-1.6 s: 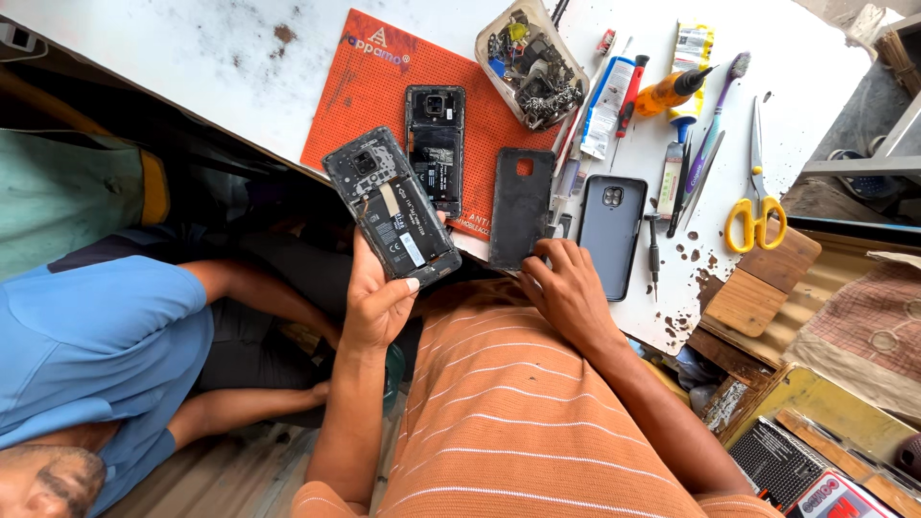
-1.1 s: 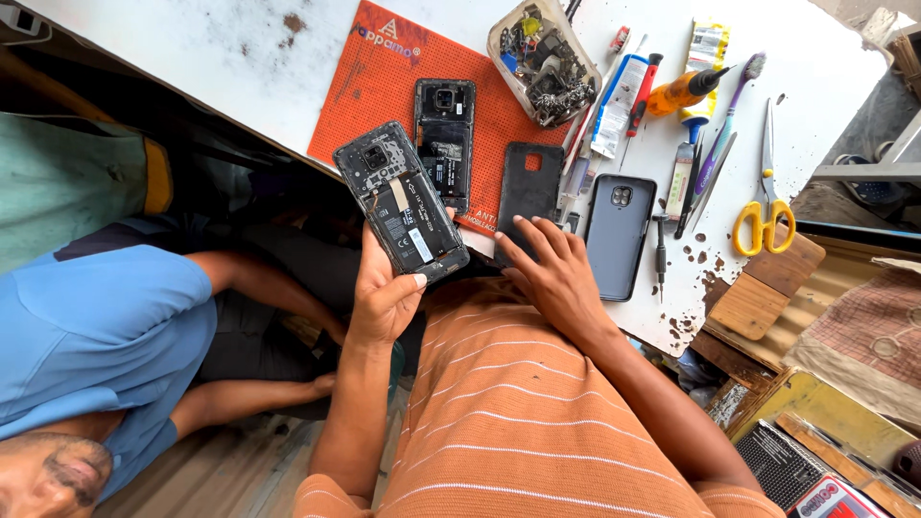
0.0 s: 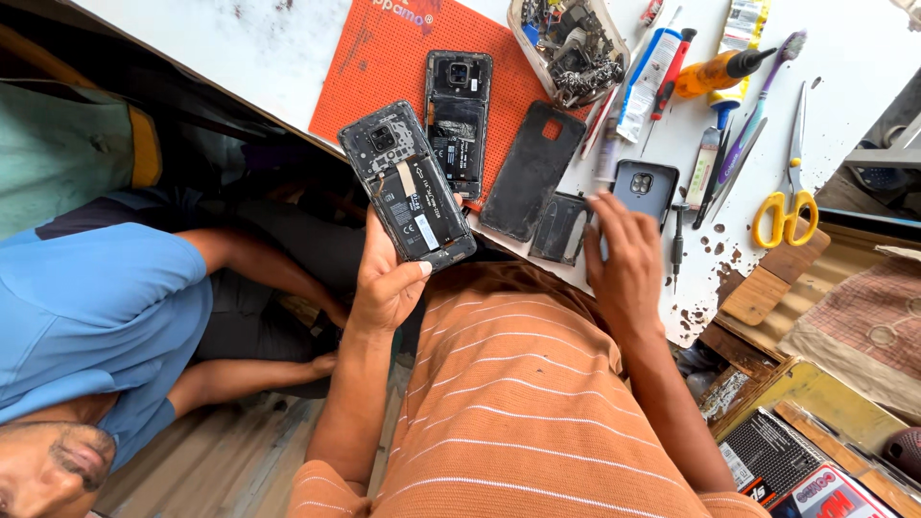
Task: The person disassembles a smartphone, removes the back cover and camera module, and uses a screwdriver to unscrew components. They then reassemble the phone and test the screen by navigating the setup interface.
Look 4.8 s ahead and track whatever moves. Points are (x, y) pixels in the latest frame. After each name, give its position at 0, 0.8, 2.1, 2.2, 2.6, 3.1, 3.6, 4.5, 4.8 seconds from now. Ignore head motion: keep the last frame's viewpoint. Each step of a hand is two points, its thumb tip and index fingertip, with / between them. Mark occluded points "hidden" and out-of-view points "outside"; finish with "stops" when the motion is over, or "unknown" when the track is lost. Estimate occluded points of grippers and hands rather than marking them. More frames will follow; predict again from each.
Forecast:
opened phone with white battery sticker: (407, 189) (373, 190) (497, 206) (533, 194) (565, 166) (637, 156) (678, 153) stops
black smartphone with working screen: (456, 124) (456, 124) (456, 124) (456, 124) (456, 124) (456, 124) (455, 112) (510, 198) (574, 229)
left hand: (425, 272)/(401, 174) (408, 274)/(380, 179) (499, 221)/(489, 177) (521, 211)/(510, 167) (518, 200)/(500, 150) (528, 195)/(488, 153) (480, 118)/(398, 64) (483, 167)/(473, 129) (543, 200)/(535, 159)
right hand: (589, 225)/(594, 197) (572, 218)/(579, 213) (600, 198)/(614, 194) (606, 207)/(619, 202) (623, 227)/(633, 229) (689, 233)/(700, 230) (673, 239)/(680, 236) (630, 217)/(636, 202) (623, 220)/(631, 201)

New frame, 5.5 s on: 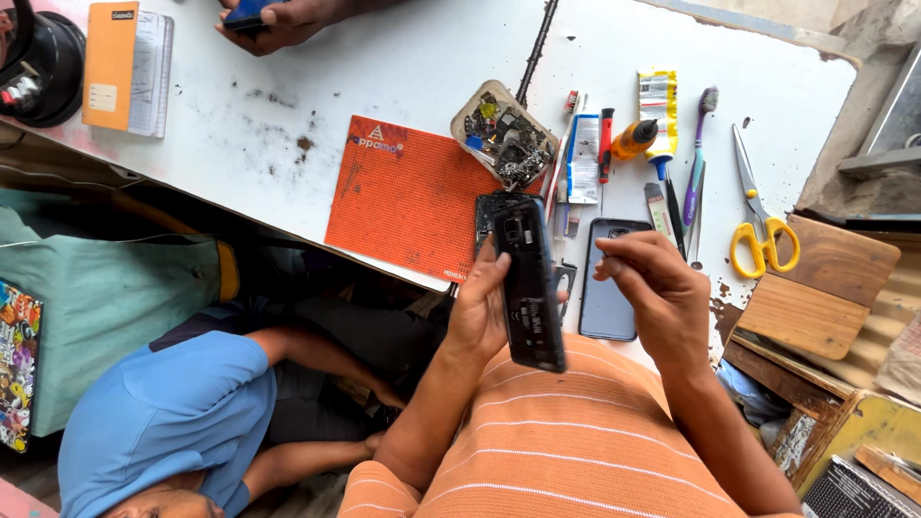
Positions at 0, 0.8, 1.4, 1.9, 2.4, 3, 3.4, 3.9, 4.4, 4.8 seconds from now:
black smartphone with working screen: (530, 285) (562, 291) (555, 293) (557, 299) (560, 307) (559, 300) (557, 299) (556, 300) (554, 313) (560, 314)
left hand: (501, 254)/(519, 223) (551, 270)/(548, 238) (566, 276)/(541, 250) (567, 280)/(545, 255) (568, 282)/(553, 256) (572, 285)/(547, 260) (572, 286)/(547, 259) (570, 285)/(543, 259) (562, 286)/(554, 260) (569, 291)/(552, 266)
right hand: (608, 267)/(603, 244) (595, 290)/(595, 269) (604, 277)/(607, 261) (606, 278)/(608, 261) (608, 290)/(609, 266) (609, 285)/(619, 273) (608, 286)/(613, 267) (611, 291)/(612, 260) (621, 301)/(617, 284) (615, 292)/(618, 273)

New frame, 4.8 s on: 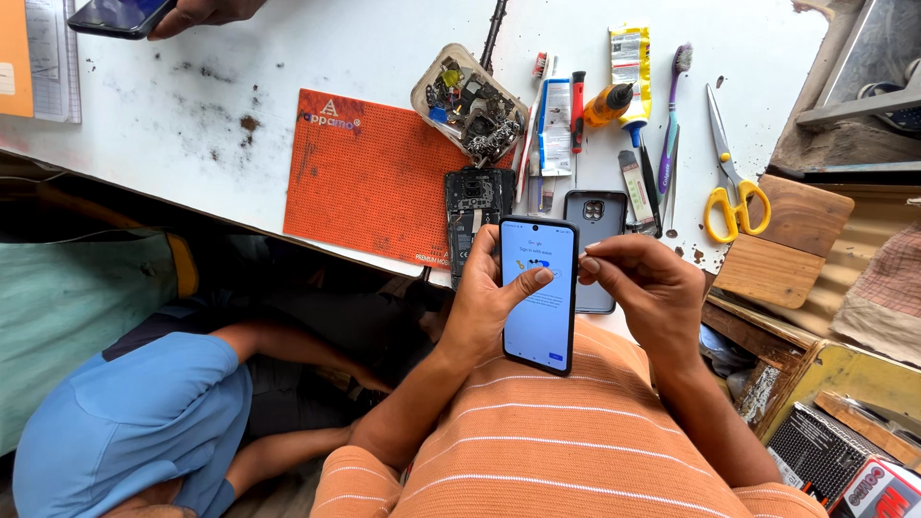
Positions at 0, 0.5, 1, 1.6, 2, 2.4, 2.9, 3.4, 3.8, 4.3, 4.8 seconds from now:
black smartphone with working screen: (538, 295) (538, 290) (539, 291) (541, 292) (542, 293) (541, 293) (534, 293) (515, 285) (506, 305) (548, 275) (554, 266)
gray-blue protective phone case: (593, 235) (593, 235) (593, 235) (593, 235) (593, 235) (593, 235) (593, 235) (593, 235) (591, 252) (604, 273) (617, 281)
left hand: (546, 269)/(528, 243) (549, 268)/(523, 244) (549, 270)/(523, 246) (549, 271)/(525, 246) (551, 271)/(525, 249) (550, 273)/(523, 249) (539, 263)/(523, 237) (513, 255)/(501, 233) (505, 286)/(505, 248) (557, 268)/(547, 219) (564, 257)/(543, 197)
right hand: (592, 266)/(595, 247) (596, 264)/(595, 246) (591, 262)/(592, 247) (593, 263)/(595, 247) (592, 265)/(593, 249) (591, 271)/(590, 249) (597, 276)/(589, 242) (630, 258)/(635, 235) (609, 276)/(623, 255) (603, 293)/(609, 271) (579, 299)/(582, 266)

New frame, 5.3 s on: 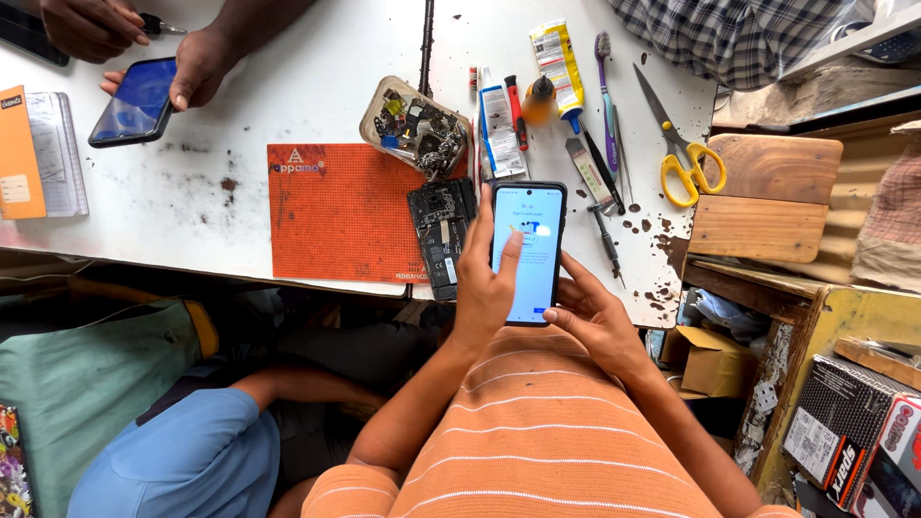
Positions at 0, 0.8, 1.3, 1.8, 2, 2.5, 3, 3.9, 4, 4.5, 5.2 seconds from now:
black smartphone with working screen: (525, 255) (528, 264) (540, 255) (551, 227) (554, 233) (547, 251) (560, 254) (565, 236) (564, 234) (567, 238) (570, 244)
gray-blue protective phone case: (558, 255) (557, 265) (554, 257) (557, 216) (559, 221) (554, 246) (555, 266) (603, 265) (603, 258) (604, 259) (596, 251)
left hand: (515, 234)/(489, 189) (478, 213)/(499, 206) (491, 208)/(506, 198) (480, 206)/(498, 193) (487, 217)/(501, 199) (490, 215)/(505, 196) (507, 218)/(520, 196) (510, 201)/(505, 177) (459, 216)/(454, 196) (361, 225)/(347, 210) (370, 225)/(357, 215)
right hand: (547, 316)/(558, 251) (563, 328)/(563, 273) (565, 318)/(580, 260) (570, 301)/(612, 234) (572, 298)/(619, 234) (575, 319)/(601, 272) (589, 308)/(606, 263) (598, 274)/(587, 204) (594, 282)/(588, 203) (581, 295)/(591, 208) (583, 304)/(598, 219)

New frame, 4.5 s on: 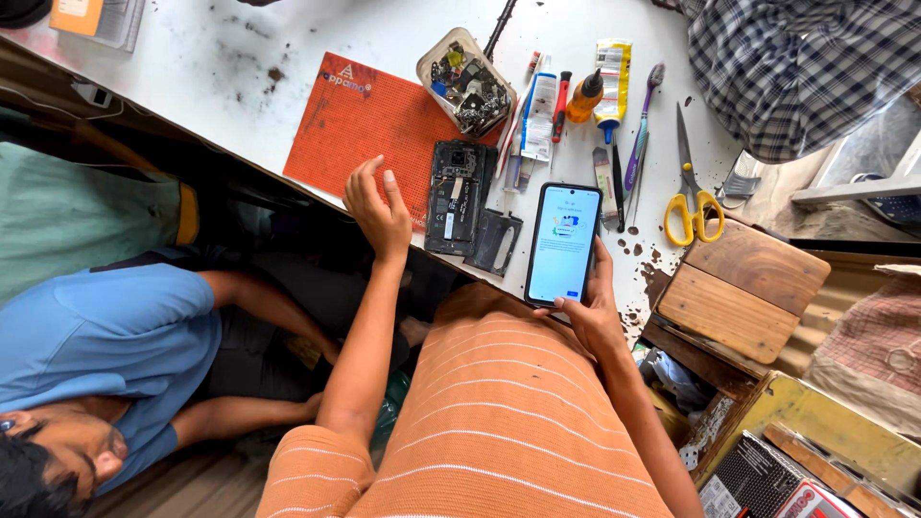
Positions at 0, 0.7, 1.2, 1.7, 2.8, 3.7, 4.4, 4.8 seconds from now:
black smartphone with working screen: (563, 245) (563, 252) (565, 252) (577, 248) (591, 246) (591, 248) stops
gray-blue protective phone case: (593, 248) (594, 256) (595, 256) (609, 254) (628, 256) (628, 258) stops
left hand: (385, 150)/(377, 134) (391, 159)/(382, 147) (390, 160)/(385, 150) (405, 185)/(399, 164) (543, 291)/(558, 210) (544, 288)/(556, 212) (550, 291)/(558, 213) (541, 302)/(565, 212)
right hand: (557, 299)/(594, 226) (555, 310)/(596, 239) (568, 311)/(598, 242) (580, 303)/(606, 232) (612, 313)/(629, 229) (595, 314)/(634, 232) (587, 293)/(633, 236) (605, 314)/(637, 235)

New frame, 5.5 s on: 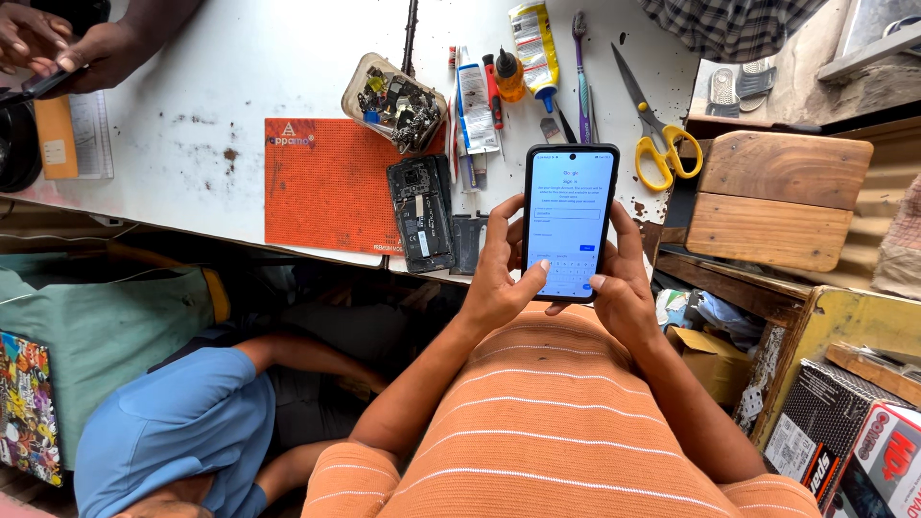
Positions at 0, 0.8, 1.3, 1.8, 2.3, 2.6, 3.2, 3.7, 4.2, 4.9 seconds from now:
left hand: (544, 264)/(526, 196) (526, 286)/(526, 191) (528, 278)/(527, 191) (528, 279)/(525, 193) (528, 285)/(527, 193) (537, 275)/(530, 194) (533, 279)/(528, 193) (550, 276)/(527, 187) (541, 278)/(527, 188) (535, 282)/(526, 196)
right hand: (597, 283)/(610, 198) (598, 281)/(611, 192) (601, 280)/(612, 190) (590, 283)/(611, 190) (584, 278)/(616, 189) (586, 279)/(616, 187) (601, 278)/(614, 190) (596, 291)/(616, 193) (587, 278)/(616, 191) (620, 250)/(593, 210)

